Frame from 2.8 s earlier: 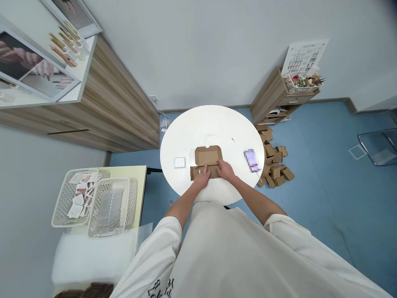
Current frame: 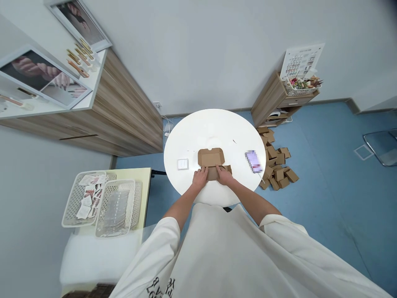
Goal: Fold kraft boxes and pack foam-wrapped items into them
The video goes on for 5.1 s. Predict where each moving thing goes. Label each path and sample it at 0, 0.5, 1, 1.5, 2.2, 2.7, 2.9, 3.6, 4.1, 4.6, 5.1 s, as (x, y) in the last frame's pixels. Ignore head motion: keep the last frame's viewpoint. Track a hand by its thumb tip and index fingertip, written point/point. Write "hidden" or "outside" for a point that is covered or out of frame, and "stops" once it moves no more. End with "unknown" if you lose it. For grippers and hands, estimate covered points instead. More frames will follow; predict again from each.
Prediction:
small white foam-wrapped packet: (183, 164) (183, 164) (183, 164) (183, 164) (183, 164) (183, 164) (183, 164) (183, 164) (202, 168) (213, 173) (212, 174)
left hand: (207, 181)/(209, 168) (207, 181)/(209, 168) (208, 182)/(209, 169) (207, 182)/(208, 168) (207, 183)/(208, 169) (206, 180)/(207, 169) (192, 170)/(192, 165) (182, 167)/(178, 167) (199, 171)/(197, 169) (212, 176)/(209, 172) (213, 183)/(217, 180)
right hand: (217, 179)/(217, 165) (229, 178)/(228, 167) (225, 174)/(222, 164) (219, 178)/(220, 174) (220, 179)/(220, 174) (220, 181)/(216, 168) stops

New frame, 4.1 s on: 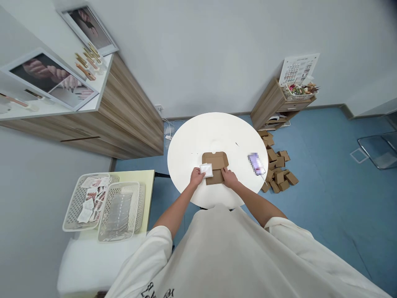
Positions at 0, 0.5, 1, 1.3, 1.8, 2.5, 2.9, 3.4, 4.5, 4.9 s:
small white foam-wrapped packet: (207, 170) (216, 175) (217, 176) (218, 176) (218, 176) hidden hidden hidden hidden hidden
left hand: (204, 173)/(201, 171) (216, 177)/(213, 174) (218, 185)/(221, 182) (213, 176)/(216, 173) (205, 160)/(205, 162) (208, 175)/(207, 171) (208, 184)/(205, 173) (207, 172)/(204, 165) stops
right hand: (224, 182)/(221, 171) (224, 182)/(222, 170) (224, 182)/(222, 170) (226, 174)/(225, 167) (229, 158)/(227, 159) (223, 171)/(223, 171) (226, 181)/(224, 171) (225, 171)/(224, 165) (227, 170)/(224, 164) (228, 168)/(224, 163)

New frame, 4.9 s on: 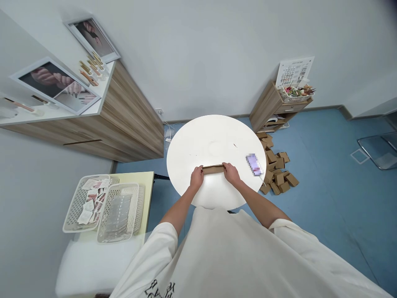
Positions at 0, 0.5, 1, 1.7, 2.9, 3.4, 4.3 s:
brown kraft mailer box: (213, 170) (213, 168) (213, 171) (211, 177) (274, 169) (310, 157) hidden
left hand: (203, 172)/(204, 165) (205, 180)/(203, 167) (207, 176)/(200, 166) (205, 188)/(202, 175) (270, 181)/(263, 167) (296, 169)/(290, 155) (254, 174)/(246, 162)
right hand: (226, 168)/(222, 163) (221, 177)/(223, 164) (224, 169)/(223, 166) (218, 184)/(220, 177) (286, 174)/(284, 170) (312, 168)/(311, 162) (270, 170)/(265, 165)

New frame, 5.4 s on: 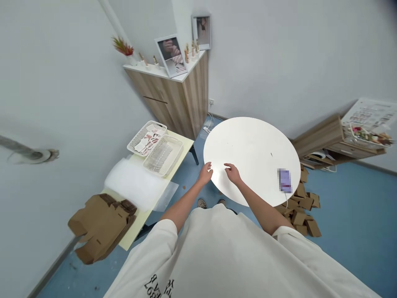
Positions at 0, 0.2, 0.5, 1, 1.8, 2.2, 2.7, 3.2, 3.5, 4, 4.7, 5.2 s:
clear hinged plastic case: hidden hidden hidden hidden (164, 148) (163, 145) (164, 146) (165, 147) (165, 146) (168, 145) (214, 149) (240, 171)
left hand: (212, 170)/(211, 162) (203, 172)/(202, 165) (191, 172)/(190, 166) (163, 156)/(165, 149) (162, 151)/(162, 143) (161, 150)/(161, 142) (162, 152)/(164, 145) (161, 154)/(164, 147) (162, 154)/(165, 147) (164, 149)/(165, 143) (210, 153)/(213, 147) (235, 174)/(236, 167)
right hand: (227, 169)/(224, 165) (218, 169)/(215, 165) (204, 166)/(201, 163) (174, 149)/(172, 147) (168, 147)/(166, 146) (167, 145)/(165, 144) (166, 147)/(164, 143) (167, 146)/(169, 148) (167, 145)/(169, 147) (171, 139)/(172, 140) (218, 149)/(217, 150) (247, 170)/(243, 172)

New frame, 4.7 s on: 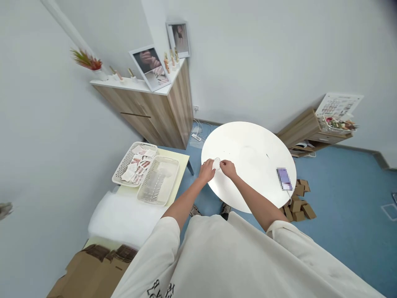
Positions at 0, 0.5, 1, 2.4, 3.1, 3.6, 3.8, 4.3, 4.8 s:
clear hinged plastic case: (216, 164) (243, 180) (244, 179) (245, 177) (245, 176) (243, 177) (242, 177) (243, 173) (243, 173)
left hand: (214, 170)/(215, 161) (240, 184)/(240, 176) (241, 184)/(241, 177) (243, 174)/(242, 174) (244, 173)/(243, 172) (242, 182)/(239, 174) (240, 183)/(239, 177) (239, 180)/(239, 175) (216, 176)/(217, 171)
right hand: (222, 163)/(219, 164) (252, 178)/(248, 180) (254, 183)/(251, 179) (252, 175)/(249, 178) (252, 177)/(250, 178) (253, 175)/(250, 171) (252, 181)/(249, 179) (254, 179)/(250, 176) (232, 171)/(228, 170)

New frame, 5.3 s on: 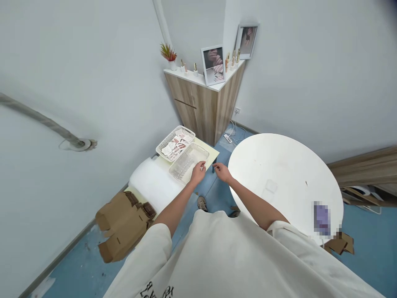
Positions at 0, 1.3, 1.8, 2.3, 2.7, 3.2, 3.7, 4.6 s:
card of red press-on nails: hidden (178, 145) (197, 144) (247, 173) (273, 191) (272, 196) (271, 194) (270, 191)
left hand: (204, 167)/(206, 162) (179, 150)/(178, 144) (199, 149)/(196, 139) (243, 169)/(244, 170) (266, 189)/(266, 190) (267, 197)/(265, 191) (269, 186)/(267, 180) (265, 193)/(267, 186)
right hand: (216, 168)/(212, 166) (195, 153)/(192, 152) (200, 149)/(200, 150) (252, 171)/(249, 172) (281, 193)/(279, 190) (277, 199)/(276, 197) (282, 192)/(280, 187) (281, 195)/(278, 192)

